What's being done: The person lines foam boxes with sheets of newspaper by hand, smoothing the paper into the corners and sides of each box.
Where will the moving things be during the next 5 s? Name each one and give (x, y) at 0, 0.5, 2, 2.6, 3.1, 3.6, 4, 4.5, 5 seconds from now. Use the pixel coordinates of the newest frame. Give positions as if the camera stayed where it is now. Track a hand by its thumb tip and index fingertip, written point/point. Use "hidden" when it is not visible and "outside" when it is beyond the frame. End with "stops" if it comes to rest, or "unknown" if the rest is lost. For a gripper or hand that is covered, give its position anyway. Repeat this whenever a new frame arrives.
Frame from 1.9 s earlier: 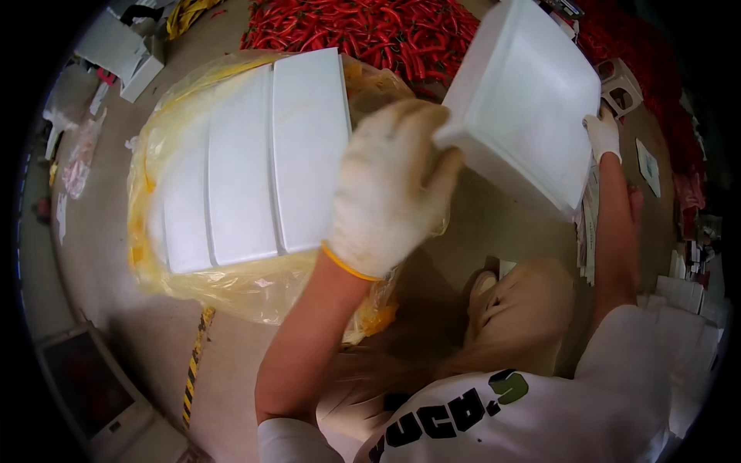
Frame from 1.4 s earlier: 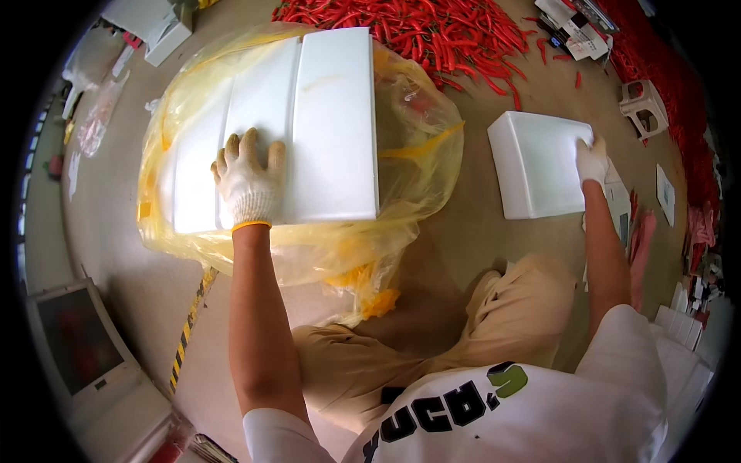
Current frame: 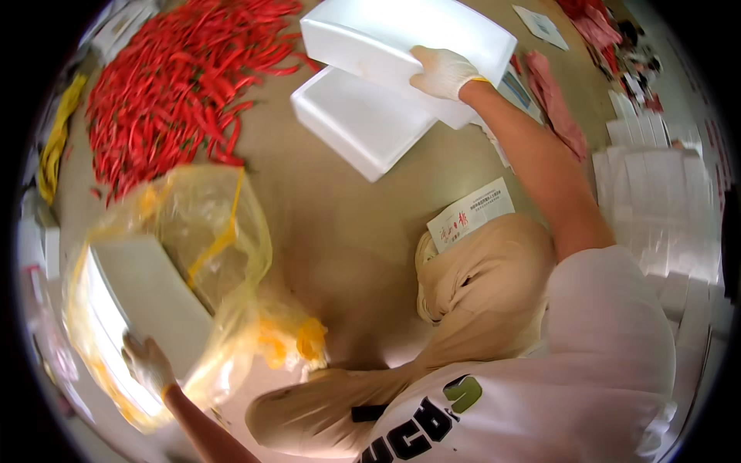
white foam box: (362, 123) (362, 123) (374, 92) (393, 76) (397, 67) stops
white foam box: (405, 49) (572, 173) (568, 198) stops
newspaper sheet with blue poster and lake photo: (470, 214) (470, 214) (488, 242) (500, 138) (478, 85) (455, 96) (460, 85) (456, 73) (458, 83)
left hand: (145, 342)/(124, 333) (208, 251)/(192, 237) (442, 133)/(437, 124) (473, 121)/(467, 116) (498, 83)/(490, 92) (470, 109)/(468, 117) (480, 93)/(482, 101) (467, 77)/(468, 89) (463, 95)/(466, 101)
right hand: (425, 82)/(424, 63) (553, 167)/(562, 167) (456, 237)/(470, 246) (497, 141)/(499, 143) (487, 101)/(482, 99) (471, 122)/(476, 127) (492, 112)/(490, 114) (492, 98)/(491, 97) (485, 103)/(487, 108)

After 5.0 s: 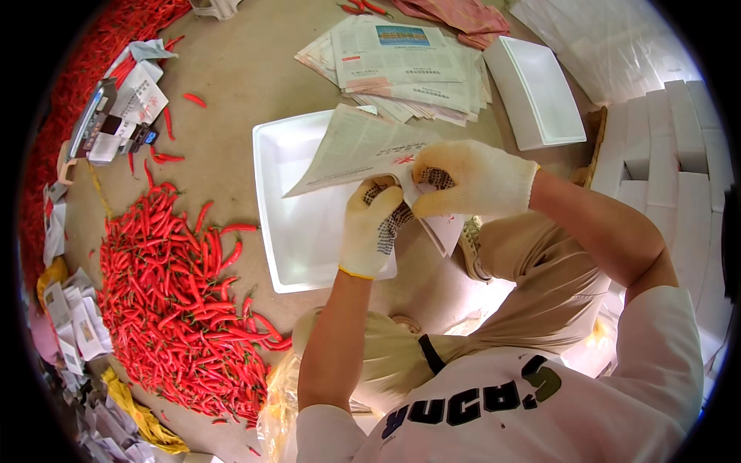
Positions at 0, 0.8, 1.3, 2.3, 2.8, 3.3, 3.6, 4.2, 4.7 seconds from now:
newspaper sheet with blue poster and lake photo: (370, 160) (361, 164) (346, 111) (316, 230) (312, 222) (344, 225) (344, 223) (290, 224) (252, 85)
left hand: (393, 190)/(398, 181) (378, 187)/(384, 180) (232, 208)/(226, 209) (385, 213)/(375, 208) (378, 205)/(364, 199) (274, 190)/(278, 195) (273, 189)/(277, 195) (196, 225)/(196, 219) (353, 157)/(344, 139)
right hand: (426, 210)/(426, 184) (452, 151)/(454, 145) (533, 56)/(529, 57) (418, 234)/(416, 222) (411, 244)/(414, 224) (407, 208)/(402, 199) (407, 220)/(392, 204) (403, 182)/(391, 170) outside/(343, 17)

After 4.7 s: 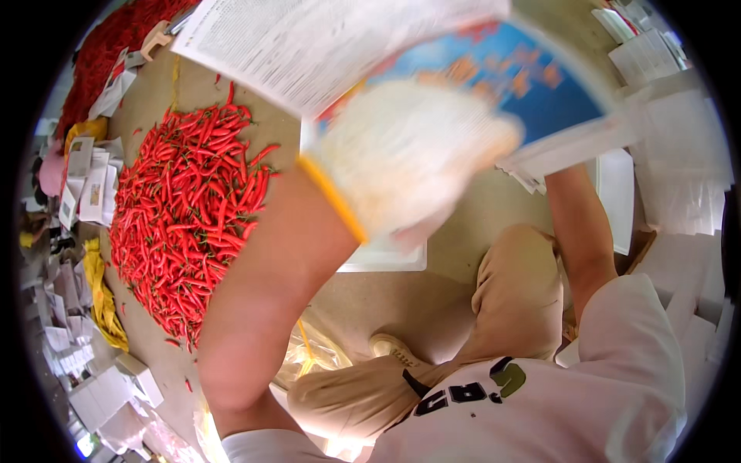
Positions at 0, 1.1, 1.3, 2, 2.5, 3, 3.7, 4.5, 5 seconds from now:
newspaper sheet with blue poster and lake photo: (388, 64) (347, 199) (346, 204) (353, 209) (358, 207) (355, 211) (350, 220) (364, 212) (380, 208)
newspaper sheet with orchard photos: hidden hidden hidden hidden hidden hidden hidden (416, 120) (392, 132)
left hand: (457, 173)/(458, 155) (396, 210)/(385, 210) (391, 212)/(389, 215) (398, 223)/(397, 228) (408, 224)/(406, 229) (413, 225)/(409, 230) (269, 210)/(257, 208) (271, 219)/(271, 217) (306, 165)/(304, 182)
right hand: (529, 40)/(482, 47) (413, 251)/(420, 245) (411, 250)/(415, 246) (406, 185)/(408, 193) (419, 180)/(415, 174) (413, 182)/(409, 180) (411, 185)/(408, 195) (436, 141)/(426, 153) (417, 176)/(419, 179)

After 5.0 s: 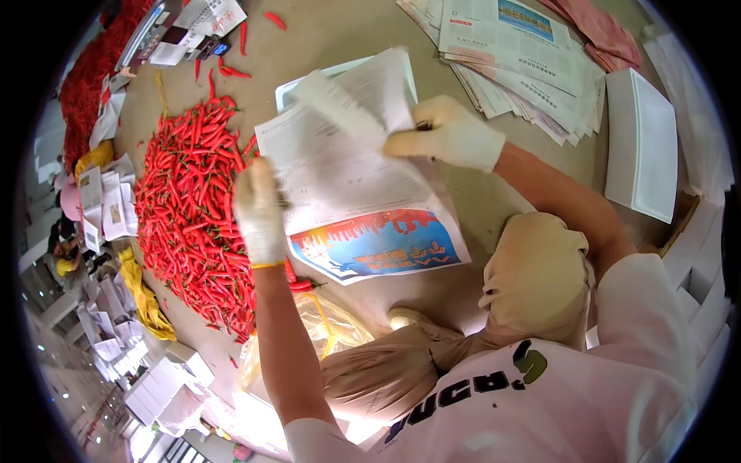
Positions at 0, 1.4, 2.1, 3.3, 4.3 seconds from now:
newspaper sheet with blue poster and lake photo: (359, 194) (339, 207) (235, 238) (279, 185) (311, 211)
newspaper sheet with orchard photos: (380, 90) (527, 100) stops
left hand: (267, 163)/(276, 177) (250, 251)/(256, 242) (171, 339)/(175, 297) (217, 276)/(213, 271) (227, 248)/(230, 237)
right hand: (395, 152)/(404, 150) (366, 144)/(380, 116) (301, 192)/(303, 205) (393, 85)/(375, 76) (368, 100)/(359, 106)

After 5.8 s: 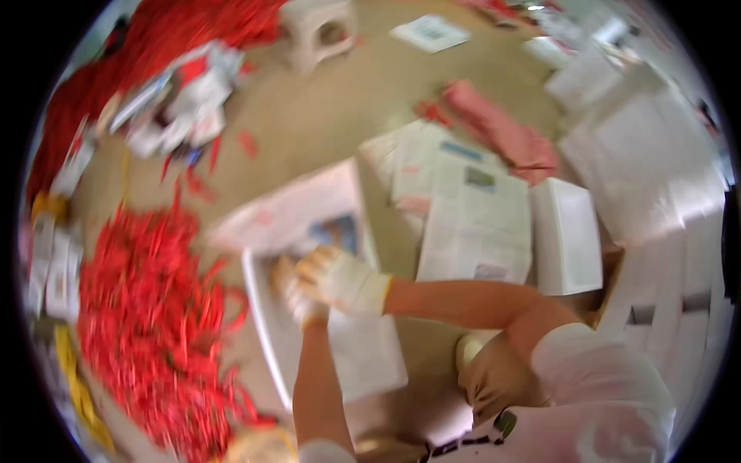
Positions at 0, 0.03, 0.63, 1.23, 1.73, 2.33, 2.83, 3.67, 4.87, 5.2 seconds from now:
newspaper sheet with blue poster and lake photo: (301, 220) (283, 239) (278, 252) (268, 224) (276, 224) (278, 252) (288, 247) (303, 252) hidden hidden
newspaper sheet with orchard photos: (477, 226) (477, 226) (477, 226) (477, 226) (477, 226) (477, 226) (444, 255) (704, 321) hidden outside
left hand: (313, 286)/(276, 274) (314, 289)/(275, 279) (300, 302)/(266, 294) (302, 293)/(262, 290) (297, 294)/(271, 289) (299, 292)/(272, 287) (295, 293)/(269, 286) (289, 282)/(293, 264) outside/(99, 439) (185, 369)/(174, 336)
right hand: (312, 292)/(301, 280) (315, 287)/(303, 274) (304, 232)/(301, 232) (312, 212)/(318, 213) (319, 290)/(307, 279) (300, 260)/(296, 241) (430, 207)/(438, 184) (520, 223)/(507, 207) (512, 114)/(494, 96) (477, 137)/(464, 125)

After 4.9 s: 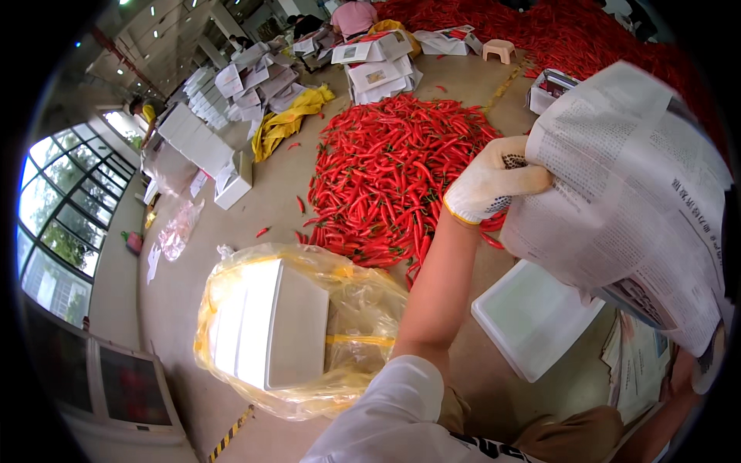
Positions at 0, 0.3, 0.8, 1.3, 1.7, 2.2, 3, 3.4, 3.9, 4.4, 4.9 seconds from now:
newspaper sheet with orchard photos: (619, 208) (612, 253) (594, 284) (604, 270) (604, 283) (514, 346) (472, 351) (477, 353) (492, 343) (470, 353) (457, 358)
left hand: (548, 173)/(561, 153) (540, 212)/(548, 200) (538, 185)/(546, 176) (513, 160)/(540, 182) (556, 210)/(559, 210) (457, 300)/(457, 301) (423, 339)/(422, 339) (440, 300)/(448, 294) (450, 271)/(461, 295) (433, 310)/(432, 314) (480, 337)/(507, 314)
right hand: (713, 305)/(715, 292) (697, 304)/(698, 294) (697, 286)/(694, 288) (689, 277)/(688, 274) (690, 273)/(685, 252) (574, 253)/(575, 243) (493, 361)/(511, 336) (510, 348)/(516, 330) (513, 340)/(513, 322) (512, 363)/(521, 342) (488, 372)/(503, 349)

